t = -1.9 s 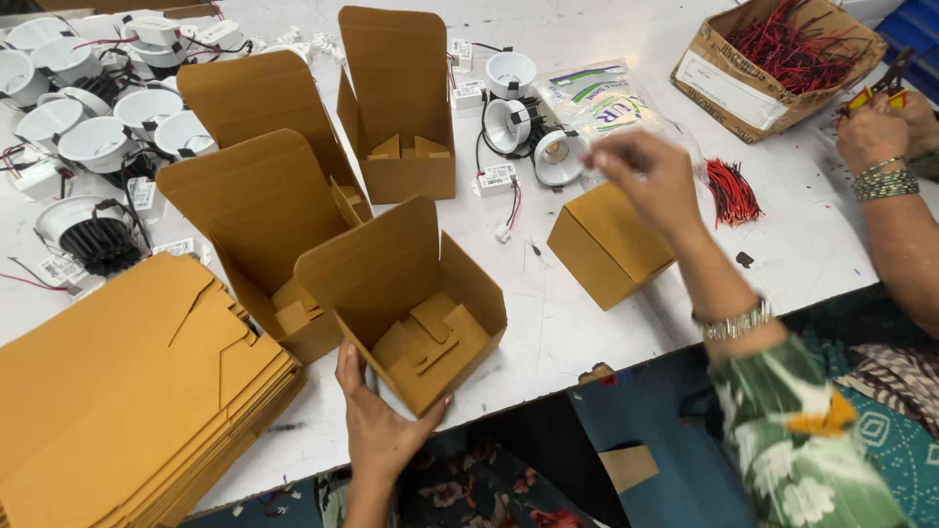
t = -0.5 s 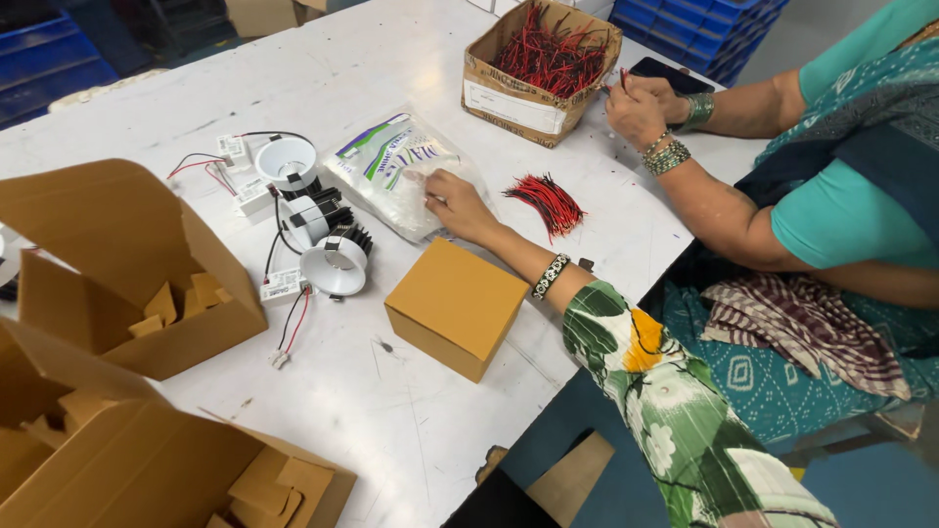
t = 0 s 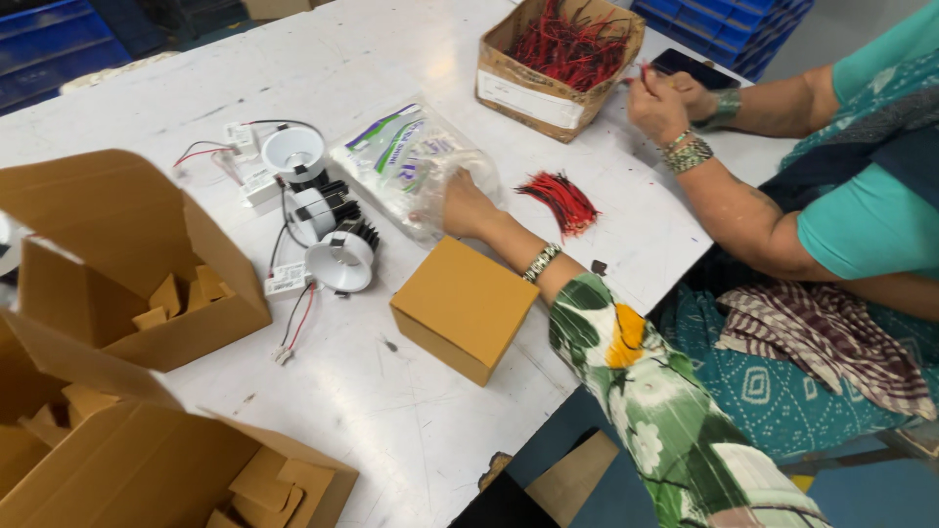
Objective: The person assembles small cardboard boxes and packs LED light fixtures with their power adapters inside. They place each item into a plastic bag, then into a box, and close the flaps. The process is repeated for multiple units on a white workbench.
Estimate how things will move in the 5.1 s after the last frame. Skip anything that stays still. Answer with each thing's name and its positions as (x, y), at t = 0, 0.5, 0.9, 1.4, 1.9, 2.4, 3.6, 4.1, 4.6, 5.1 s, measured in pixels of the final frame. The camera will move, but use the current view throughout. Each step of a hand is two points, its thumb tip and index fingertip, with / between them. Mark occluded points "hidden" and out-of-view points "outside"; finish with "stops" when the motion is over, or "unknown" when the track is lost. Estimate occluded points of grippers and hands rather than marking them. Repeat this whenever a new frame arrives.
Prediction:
clear plastic bag: hidden (487, 199) (513, 195) (564, 199) (518, 237) (445, 424) outside outside outside outside
right hand: (454, 198)/(448, 189) (497, 189)/(492, 183) (546, 165)/(543, 156) (585, 149)/(580, 150) (511, 186)/(513, 176) (441, 349)/(436, 337) outside outside (420, 467)/(445, 479) outside/(439, 522)

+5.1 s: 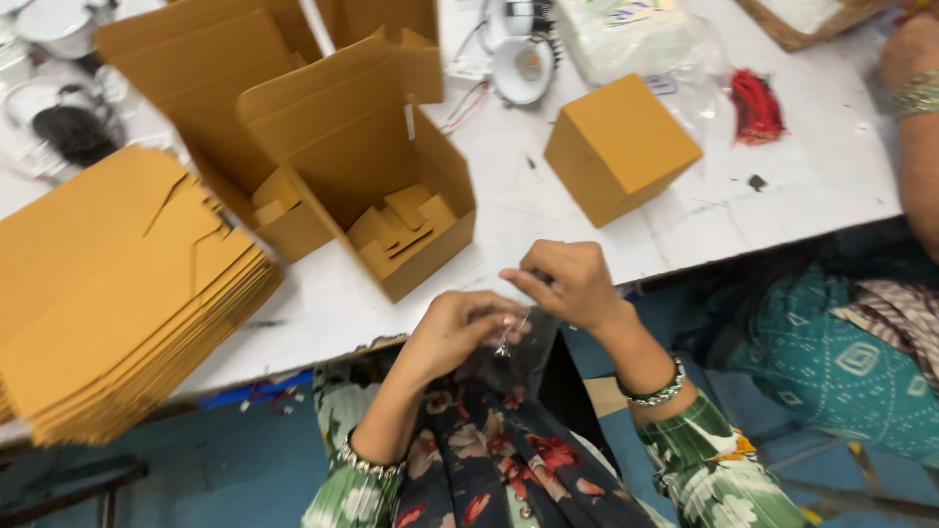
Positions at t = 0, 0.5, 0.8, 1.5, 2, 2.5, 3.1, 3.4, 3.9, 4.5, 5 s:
clear plastic bag: (514, 345) (480, 369) (480, 326) (490, 316) (488, 318) (487, 312) (478, 317) (477, 320) (477, 317) (510, 280) (487, 269)
white LED downlight with black heat sink: (524, 67) (524, 67) (524, 67) (524, 67) (509, 79) (469, 99) (565, 9) outside outside (768, 403) (554, 308)
small white power adapter with wires: (467, 70) (467, 70) (467, 70) (467, 70) (467, 70) (457, 73) (445, 75) (449, 94) (572, 236) (615, 286) (574, 401)
left hand: (510, 315)/(525, 310) (470, 306)/(466, 322) (437, 303)/(436, 313) (438, 302)/(434, 306) (437, 301)/(432, 305) (430, 303)/(427, 307) (432, 298)/(427, 303) (431, 296)/(426, 303) (429, 297)/(424, 301) (469, 271)/(471, 275) (495, 286)/(499, 275)
right hand: (502, 272)/(530, 273) (465, 343)/(482, 321) (522, 314)/(534, 302) (541, 172)/(557, 132) (549, 89)/(551, 38) (495, 141)/(484, 67) (538, 45)/(554, 24) outside outside (641, 376)/(629, 270) (549, 361)/(551, 304)

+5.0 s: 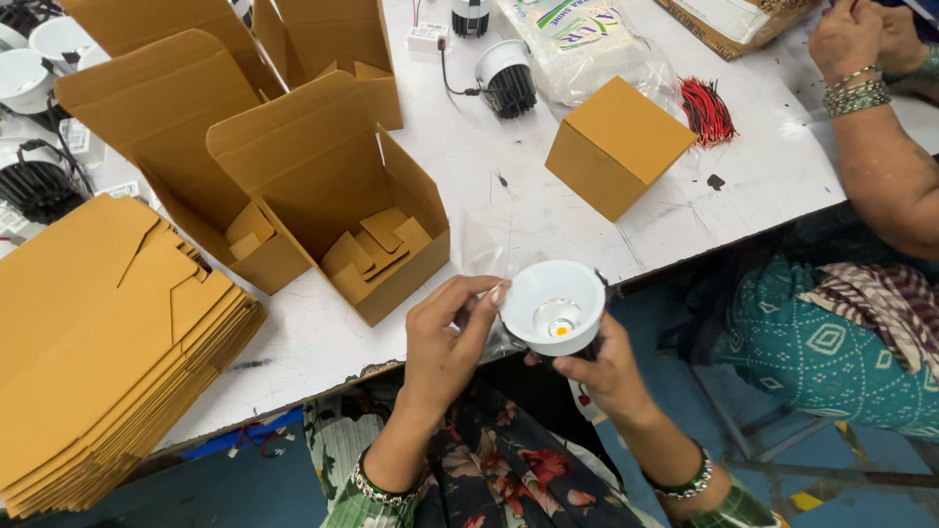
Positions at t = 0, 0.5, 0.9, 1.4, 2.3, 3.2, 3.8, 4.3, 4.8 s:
clear plastic bag: (491, 279) (510, 273) (529, 269) (540, 277) (487, 311) (486, 316) (498, 308) (460, 336) (441, 341)
white LED downlight with black heat sink: (558, 311) (519, 328) (526, 310) (533, 293) (480, 317) (467, 321) (478, 307) (447, 326) (428, 342)
left hand: (501, 294)/(503, 283) (544, 338)/(547, 321) (509, 357)/(520, 343) (508, 361)/(519, 351) (464, 382)/(421, 291) (495, 354)/(418, 296) (483, 377)/(425, 297) (462, 366)/(459, 295) (449, 391)/(433, 321)
right hand: (556, 365)/(550, 310) (507, 377)/(538, 305) (537, 346)/(523, 329) (560, 325)/(521, 302) (488, 369)/(536, 292) (526, 341)/(531, 314) (520, 324)/(513, 318) (498, 377)/(475, 367) (494, 350)/(518, 317)

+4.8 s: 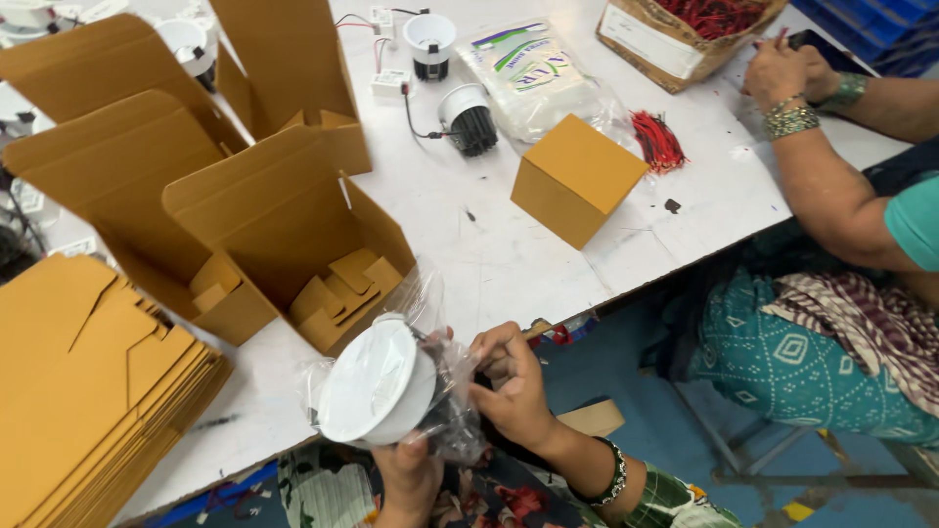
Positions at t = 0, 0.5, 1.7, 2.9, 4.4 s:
small brown cardboard box: (320, 261) (320, 261) (320, 261) (320, 261) (349, 291)
clear plastic bag: (403, 381) (397, 345) (418, 355) (490, 336) (321, 193)
white LED downlight with black heat sink: (389, 384) (389, 348) (408, 355) (489, 344) (326, 198)
left hand: (413, 434)/(396, 360) (368, 371)/(413, 321) (433, 387)/(406, 332) (454, 471)/(395, 340) (293, 314)/(244, 283)
right hand: (458, 386)/(480, 349) (483, 375)/(473, 359) (494, 386)/(497, 384) (457, 417)/(453, 342) (360, 280)/(360, 208)

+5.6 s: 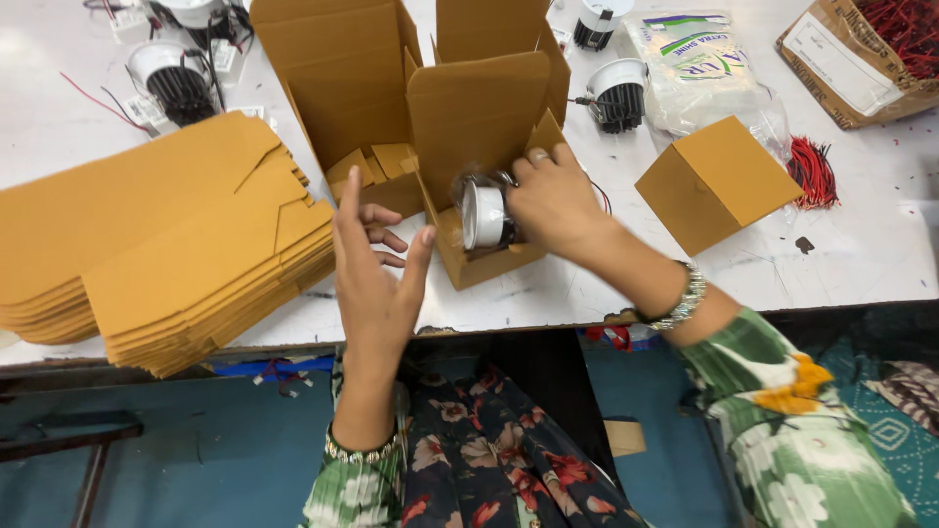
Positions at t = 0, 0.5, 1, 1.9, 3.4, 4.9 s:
small brown cardboard box: (487, 191) (487, 191) (487, 191) (486, 212) (483, 198) (480, 199)
clear plastic bag: (489, 210) (498, 209) (492, 211) (476, 241) (498, 227) (495, 232)
white LED downlight with black heat sink: (490, 213) (498, 213) (495, 216) (477, 238) (496, 230) (495, 232)
small white power adapter with wires: hidden (576, 171) (579, 175) (462, 208) (439, 237) (439, 237)
left hand: (427, 232)/(352, 175) (571, 279)/(553, 221) (564, 271)/(550, 229) (438, 247)/(411, 201) (507, 254)/(517, 248) (557, 271)/(530, 195)
right hand: (527, 211)/(527, 203) (602, 205)/(610, 168) (573, 206)/(582, 163) (473, 237)/(461, 182) (565, 216)/(571, 190) (560, 215)/(562, 180)

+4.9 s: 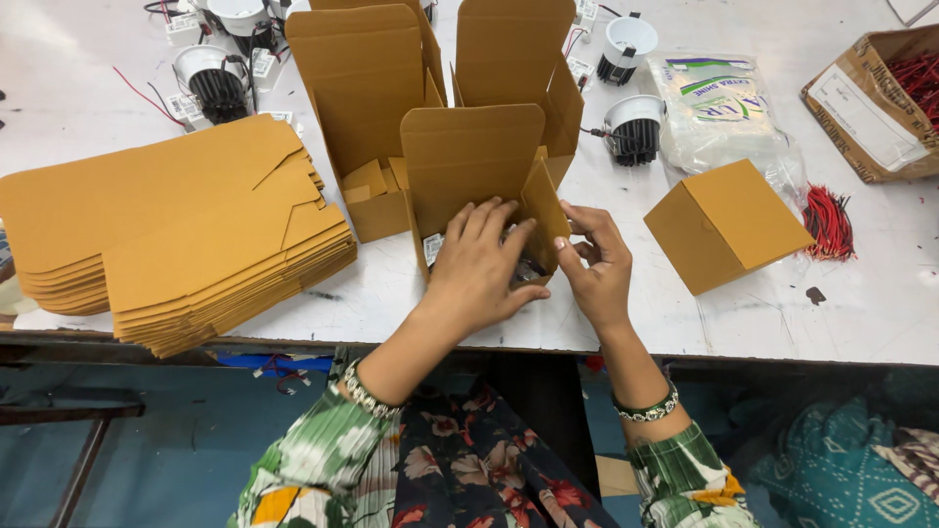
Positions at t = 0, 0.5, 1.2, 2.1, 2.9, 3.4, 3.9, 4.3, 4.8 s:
small brown cardboard box: (484, 217) (477, 233) (475, 239) (484, 254) (494, 285) (490, 289) (491, 291) (496, 286) (501, 278)
clear plastic bag: (491, 249) (485, 259) (462, 255) hidden hidden hidden hidden hidden hidden
white LED downlight with black heat sink: (491, 249) (482, 259) (464, 258) hidden hidden hidden hidden hidden hidden
left hand: (549, 295)/(528, 217) (477, 312)/(493, 283) (472, 311)/(485, 294) (467, 267)/(467, 231) (442, 268)/(464, 254) (441, 338)/(455, 278) (448, 312)/(449, 269) (449, 310)/(461, 289) (450, 306)/(463, 287)
right hand: (558, 240)/(563, 206) (552, 252)/(554, 221) (480, 245)/(535, 125) (494, 233)/(513, 175) (560, 305)/(526, 273) (506, 363)/(499, 268) (514, 341)/(490, 285) (514, 338)/(487, 295) (521, 331)/(510, 316)

